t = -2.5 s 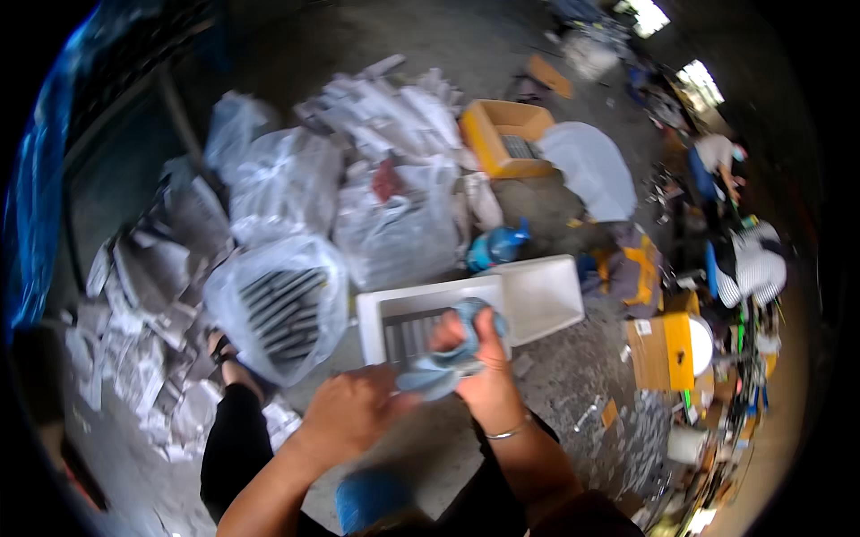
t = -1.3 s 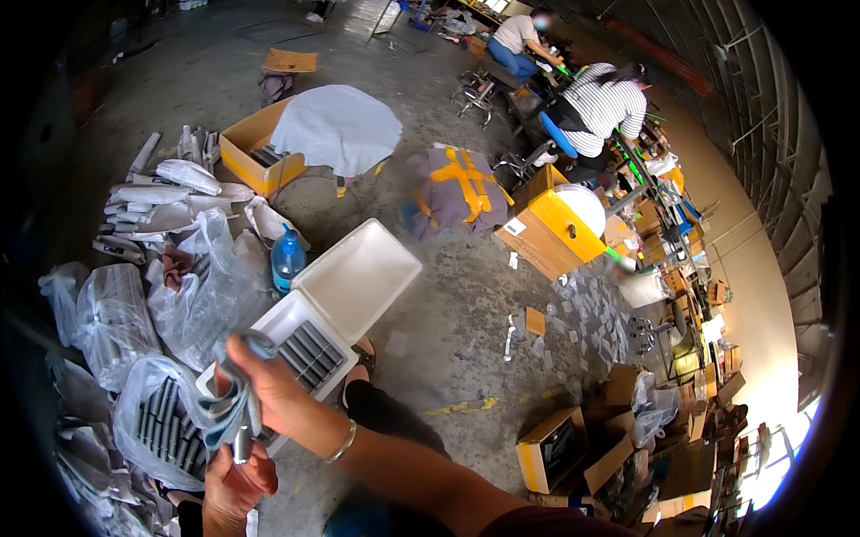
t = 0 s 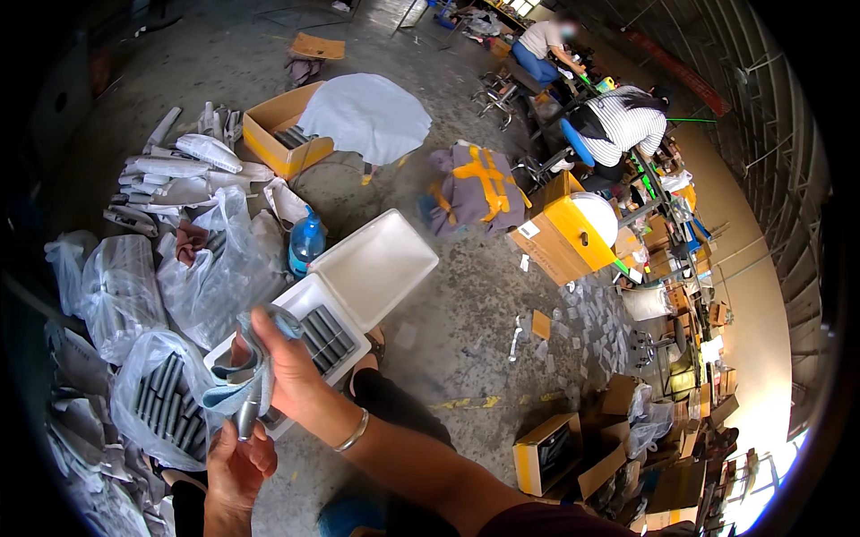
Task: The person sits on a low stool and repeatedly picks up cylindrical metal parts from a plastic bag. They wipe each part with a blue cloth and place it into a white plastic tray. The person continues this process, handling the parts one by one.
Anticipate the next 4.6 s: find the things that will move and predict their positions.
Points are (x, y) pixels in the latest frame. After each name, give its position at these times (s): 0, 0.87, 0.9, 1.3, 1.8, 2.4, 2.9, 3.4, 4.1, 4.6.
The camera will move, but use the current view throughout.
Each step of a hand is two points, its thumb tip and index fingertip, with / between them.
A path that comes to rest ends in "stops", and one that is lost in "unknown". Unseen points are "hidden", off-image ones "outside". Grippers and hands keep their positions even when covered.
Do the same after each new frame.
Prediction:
blue cloth: (242, 369) (235, 376) (233, 376) (216, 378) (211, 448) (210, 441) (215, 471) (214, 459) (263, 493) (273, 530)
gray metal cylinder: (251, 403) (246, 391) (245, 391) (235, 371) (201, 436) (189, 440) (191, 465) (190, 452) (143, 410) (231, 369)
left hand: (218, 416)/(259, 434) (237, 416)/(249, 423) (240, 416)/(248, 422) (251, 423)/(228, 412) (202, 425)/(191, 378) (122, 401)/(132, 375) (126, 415)/(134, 385) (132, 393)/(146, 395) (118, 398)/(106, 375) (241, 377)/(230, 361)
right hand: (259, 315)/(251, 326) (249, 314)/(243, 318) (248, 315)/(242, 319) (207, 354)/(212, 358) (204, 474)/(179, 433) (215, 466)/(226, 448) (213, 507)/(216, 496) (207, 483)/(204, 466) (275, 495)/(277, 493) (292, 522)/(293, 524)

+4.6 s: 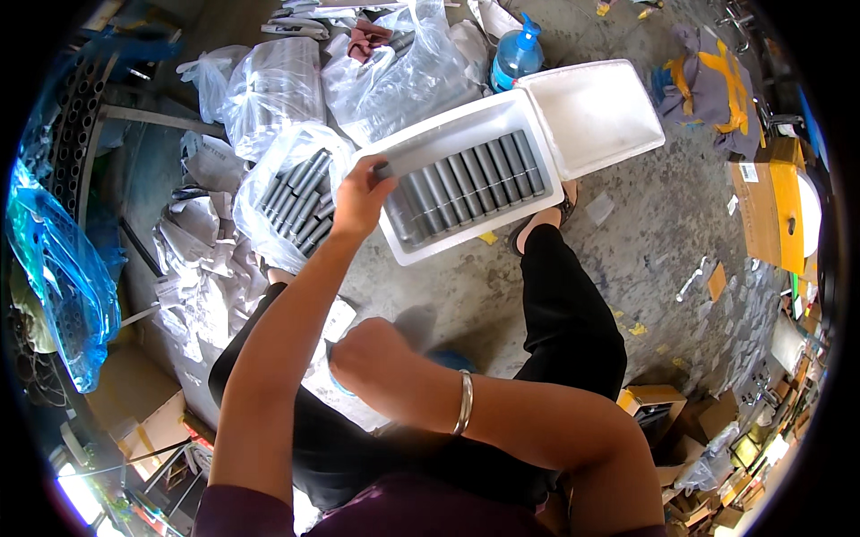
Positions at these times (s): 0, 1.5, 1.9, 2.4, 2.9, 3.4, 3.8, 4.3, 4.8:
blue cloth: (336, 373) (410, 331) (411, 329) (407, 330) (394, 324) (390, 320) (387, 321) (407, 329) (419, 335)
gray metal cylinder: (382, 172) (426, 198) (425, 197) (428, 208) (423, 208) (421, 205) (423, 205) stops
left hand: (391, 184)/(383, 163) (424, 242)/(427, 241) (425, 240)/(427, 238) (418, 217)/(415, 185) (416, 227)/(412, 195) (416, 214)/(409, 183) (414, 205)/(408, 175) (310, 225)/(304, 217) (319, 234)/(321, 229)
right hand: (364, 372)/(363, 375) (367, 379)/(359, 369) (369, 381)/(359, 370) (363, 382)/(354, 372) (346, 352)/(351, 351) (338, 353)/(344, 355) (339, 352)/(343, 353) (355, 377)/(354, 372) (371, 374)/(367, 367)

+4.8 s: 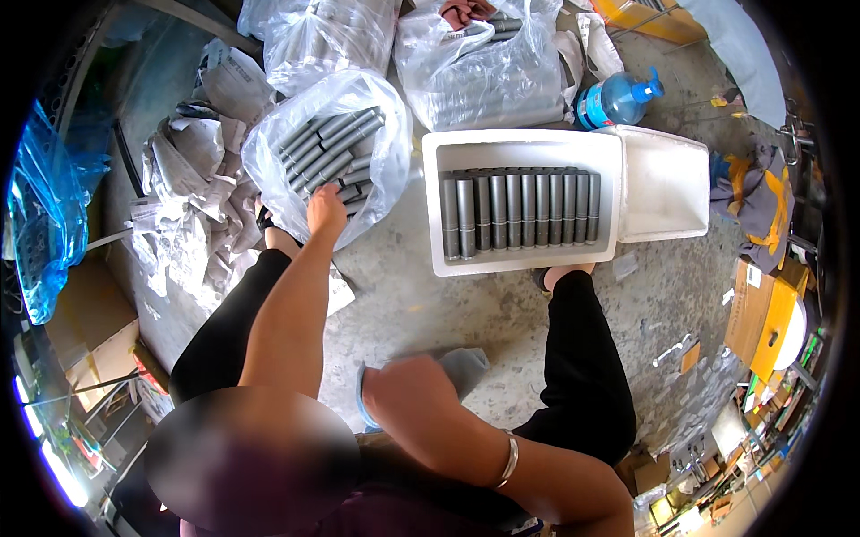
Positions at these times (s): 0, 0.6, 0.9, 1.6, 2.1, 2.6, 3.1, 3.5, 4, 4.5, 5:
blue cloth: (454, 372) (455, 378) (456, 374) (453, 232) (460, 211) (493, 215) (574, 267) (570, 232) (576, 315) (543, 209) (619, 340)
gray metal cylinder: hidden hidden (358, 180) (326, 170) (502, 225) (489, 281) (464, 358) (480, 328) (470, 414) (472, 297) (471, 419)
left hand: (336, 198)/(339, 194) (365, 199)/(365, 188) (376, 200)/(372, 190) (297, 154)/(300, 144) (376, 268)/(342, 283) (417, 368)/(441, 363) (467, 393)/(474, 355) (478, 356)/(467, 338) (447, 443)/(460, 415) (464, 339)/(452, 320) (466, 399)/(475, 384)
right hand: (391, 402)/(388, 395) (385, 404)/(386, 395) (383, 398)/(386, 391) (414, 278)/(438, 265) (503, 171)/(508, 140) (527, 321)/(490, 195) (520, 311)/(498, 252) (552, 210)/(515, 203) (597, 369)/(488, 298) (540, 168)/(513, 167) (618, 394)/(543, 369)

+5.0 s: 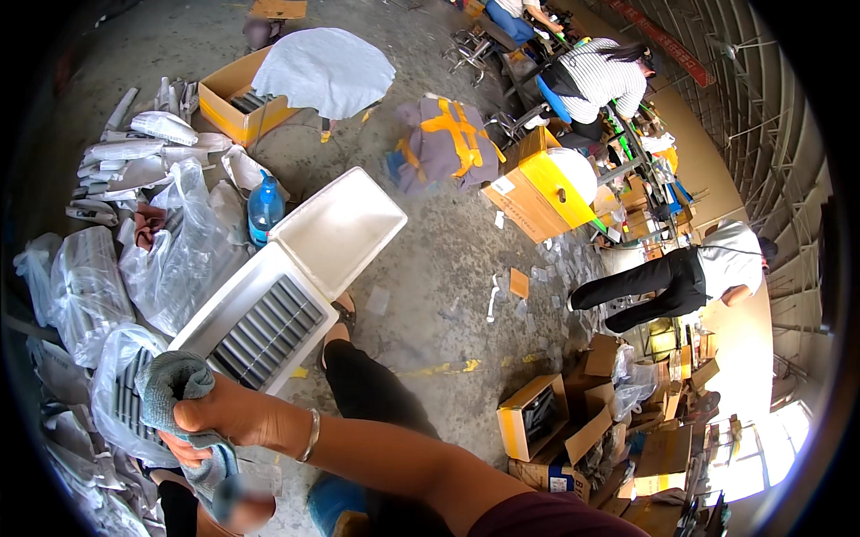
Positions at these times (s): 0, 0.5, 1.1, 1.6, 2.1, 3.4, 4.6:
blue cloth: (177, 396) (170, 365) (190, 353) (184, 353) (175, 368) (175, 411) (183, 439)
gray metal cylinder: (222, 470) (204, 426) (207, 421) (208, 400) (199, 361) (147, 360) (140, 413)
left hand: (239, 469)/(268, 464) (246, 448)/(243, 441) (177, 443)/(235, 451) (215, 435)/(228, 442) (216, 421)/(188, 404) (148, 466)/(122, 358) (109, 405)/(122, 368)
right hand: (168, 412)/(175, 422) (149, 358)/(156, 360) (185, 317)/(181, 347) (165, 319)/(170, 329) (168, 324)/(169, 332) (149, 424)/(151, 404) (168, 467)/(165, 447)

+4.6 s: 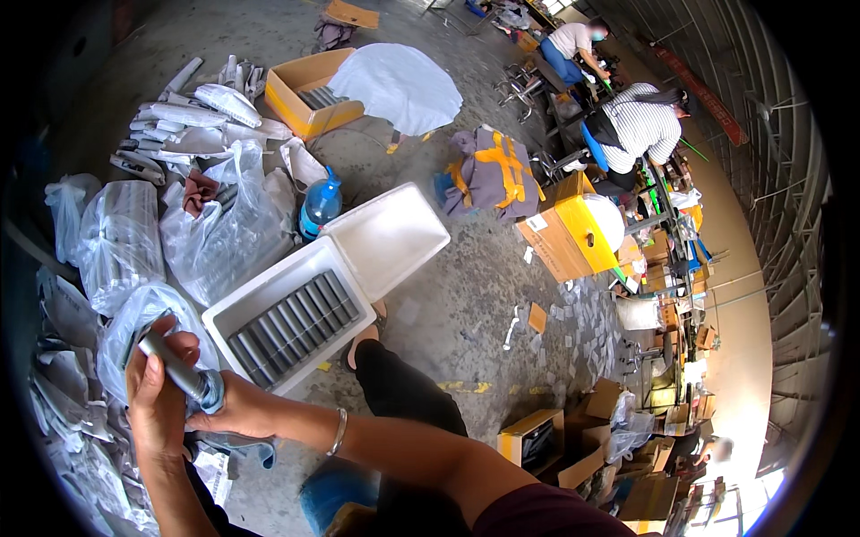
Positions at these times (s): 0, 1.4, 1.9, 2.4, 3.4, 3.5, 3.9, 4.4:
blue cloth: (215, 403) (263, 330) (225, 299) (240, 298) (220, 302) stops
gray metal cylinder: (179, 368) (192, 310) (240, 324) (258, 317) (245, 314) stops
left hand: (155, 352)/(170, 320) (207, 353)/(205, 335) (250, 377)/(233, 345) (243, 380)/(246, 360) (246, 377)/(226, 348) (248, 379)/(228, 349) (220, 361)/(239, 361) (243, 373)/(222, 355)
right hand: (193, 428)/(192, 408) (268, 284)/(258, 281) (275, 268)/(249, 266) (316, 246)/(267, 247) (288, 263)/(252, 254) (285, 265)/(255, 253) (292, 260)/(260, 250) (281, 263)/(253, 254)

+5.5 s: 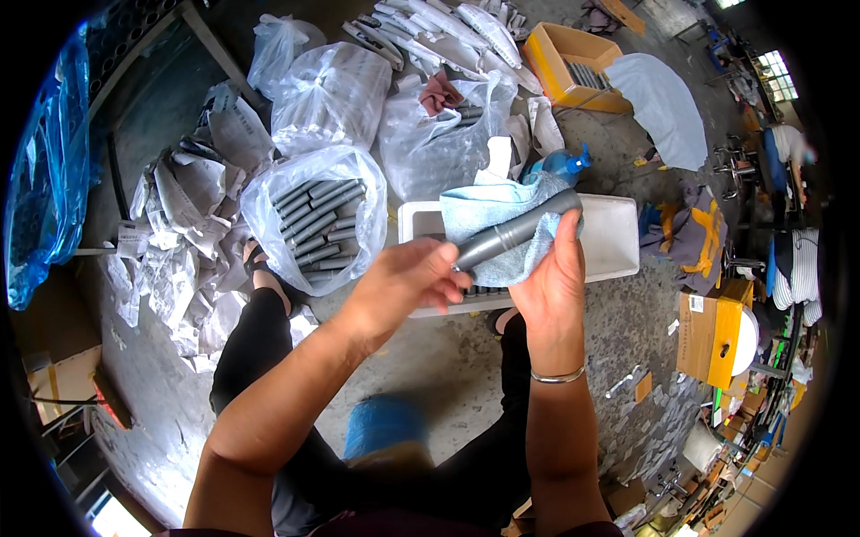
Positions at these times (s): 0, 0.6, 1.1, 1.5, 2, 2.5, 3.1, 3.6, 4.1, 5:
blue cloth: (484, 209) (474, 218) (462, 223) (451, 254) (376, 298) (387, 290) (395, 285) (398, 286) (396, 277) (396, 261)
gray metal cylinder: (513, 230) (511, 224) (501, 212) (454, 195) (367, 283) (376, 250) (378, 239) (382, 230) (377, 229) (376, 224)
left hand: (456, 258)/(459, 263) (460, 280)/(449, 255) (451, 279)/(431, 255) (392, 216)/(370, 181) (371, 194)/(388, 178) (348, 176)/(375, 172) (405, 256)/(407, 218) (401, 250)/(404, 204) (394, 239)/(397, 198) (398, 242)/(395, 195)
right hand: (578, 214)/(538, 185) (533, 224)/(509, 197) (474, 244)/(467, 210) (430, 247)/(428, 236) (353, 317)/(364, 306) (369, 298)/(383, 277) (371, 301)/(378, 286) (375, 296)/(377, 286) (375, 297)/(384, 285) (382, 281)/(399, 265)

